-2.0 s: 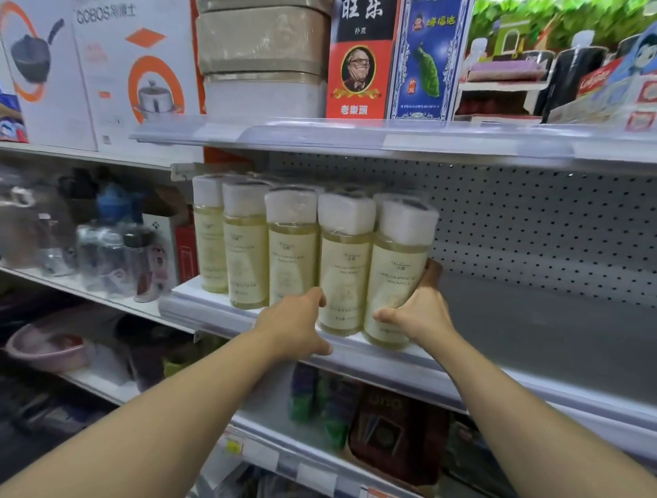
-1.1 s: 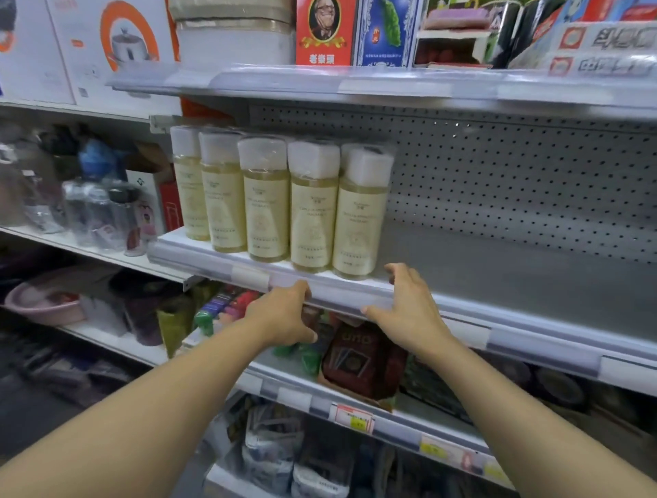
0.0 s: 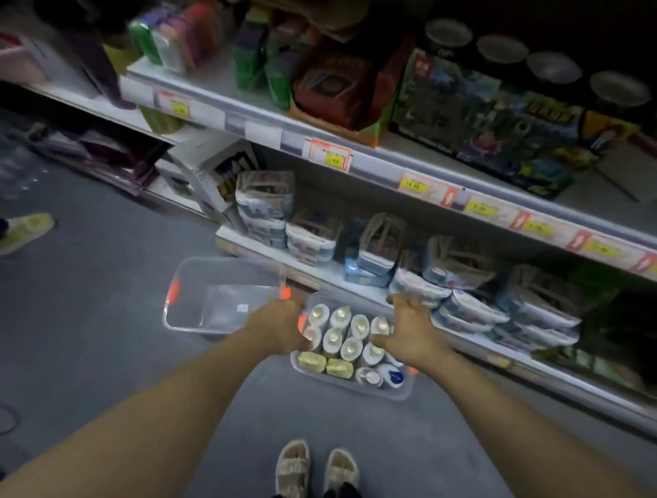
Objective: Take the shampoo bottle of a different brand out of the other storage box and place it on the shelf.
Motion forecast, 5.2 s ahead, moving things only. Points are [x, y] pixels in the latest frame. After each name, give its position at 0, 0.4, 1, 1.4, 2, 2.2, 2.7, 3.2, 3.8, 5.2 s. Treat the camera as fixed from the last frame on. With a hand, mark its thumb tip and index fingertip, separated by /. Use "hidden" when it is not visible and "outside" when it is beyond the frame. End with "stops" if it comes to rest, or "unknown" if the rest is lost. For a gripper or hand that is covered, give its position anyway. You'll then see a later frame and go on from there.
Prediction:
yellow pump shampoo bottle: [340, 368] [340, 368] [340, 368] [340, 368] [336, 367] [336, 366] [339, 363] [330, 347] [273, 365] [296, 352]
yellow pump shampoo bottle: [312, 361] [312, 361] [312, 361] [312, 361] [312, 361] [312, 361] [312, 361] [314, 362] [315, 364] [341, 350]
left hand: [309, 344]/[302, 307] [317, 376]/[312, 345] [317, 379]/[312, 354] [313, 370]/[310, 349] [306, 362]/[311, 350] [306, 360]/[310, 351] [319, 364]/[319, 345] [341, 352]/[327, 333] [281, 362]/[275, 355] [306, 347]/[296, 339]
right hand: [369, 335]/[386, 298] [360, 364]/[378, 340] [340, 382]/[349, 361] [342, 373]/[344, 361] [349, 383]/[348, 373] [344, 371]/[346, 363] [344, 352]/[347, 349] [347, 311]/[350, 312] [325, 372]/[332, 356] [359, 326]/[361, 329]

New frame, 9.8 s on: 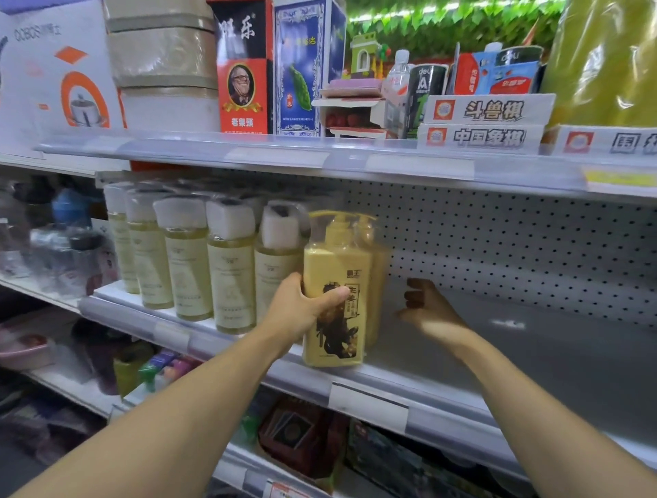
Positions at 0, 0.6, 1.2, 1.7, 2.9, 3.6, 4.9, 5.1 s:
left hand: [348, 290]/[329, 281] [350, 298]/[341, 300] [350, 319]/[326, 311] [309, 359]/[301, 327] outside outside outside outside
right hand: [394, 315]/[407, 281] [392, 337]/[400, 295] [384, 340]/[400, 299] [381, 366]/[399, 312] outside outside outside outside

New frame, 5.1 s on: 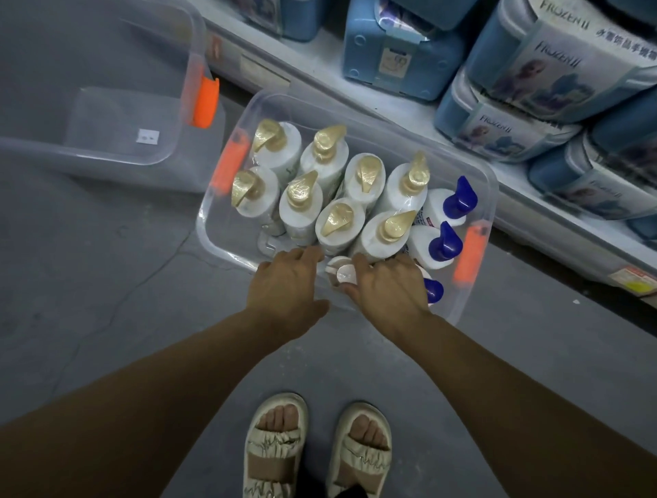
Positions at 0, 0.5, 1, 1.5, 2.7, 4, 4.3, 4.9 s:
white bottle with red flower print: [342, 272] [347, 274] [383, 237] [405, 205] [343, 247] [350, 238] outside hidden
Head & Shoulders bottle with blue pump: [429, 290] [429, 290] [429, 290] [429, 290] [404, 279] [454, 270] outside hidden
left hand: [333, 295]/[322, 247] [319, 296]/[307, 248] [341, 290]/[325, 209] [437, 242]/[385, 169] [372, 249]/[327, 209] [389, 239]/[324, 189] [516, 34]/outside unknown
right hand: [349, 293]/[374, 280] [352, 300]/[374, 281] [425, 196]/[427, 185] [502, 59]/[472, 100] [410, 292]/[426, 269] [439, 287]/[466, 236] outside unknown

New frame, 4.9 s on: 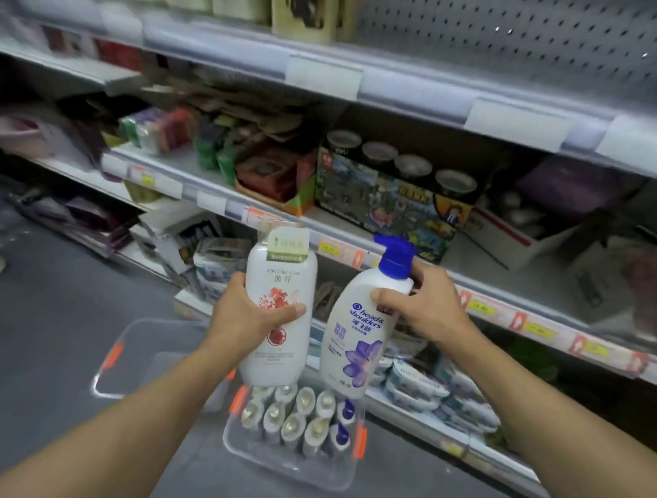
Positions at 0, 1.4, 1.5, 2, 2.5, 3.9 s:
white bottle with red flower print: [278, 310] outside outside outside outside outside
Head & Shoulders bottle with blue pump: [361, 323] outside outside outside outside outside
left hand: [308, 309]/[267, 287] outside outside outside outside [306, 29]/outside
right hand: [370, 296]/[377, 277] outside outside outside outside outside

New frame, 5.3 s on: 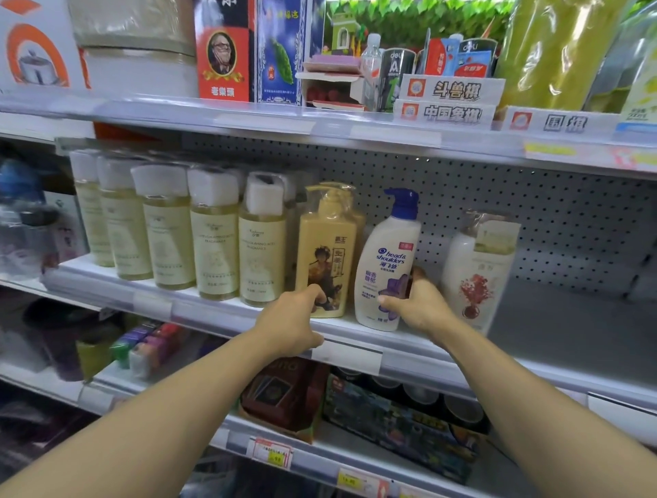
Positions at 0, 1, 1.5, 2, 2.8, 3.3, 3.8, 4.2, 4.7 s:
left hand: [325, 335]/[326, 295] [403, 470]/[384, 409] outside outside outside outside outside outside outside
right hand: [378, 298]/[396, 276] [458, 489]/[447, 404] outside outside outside outside outside outside outside

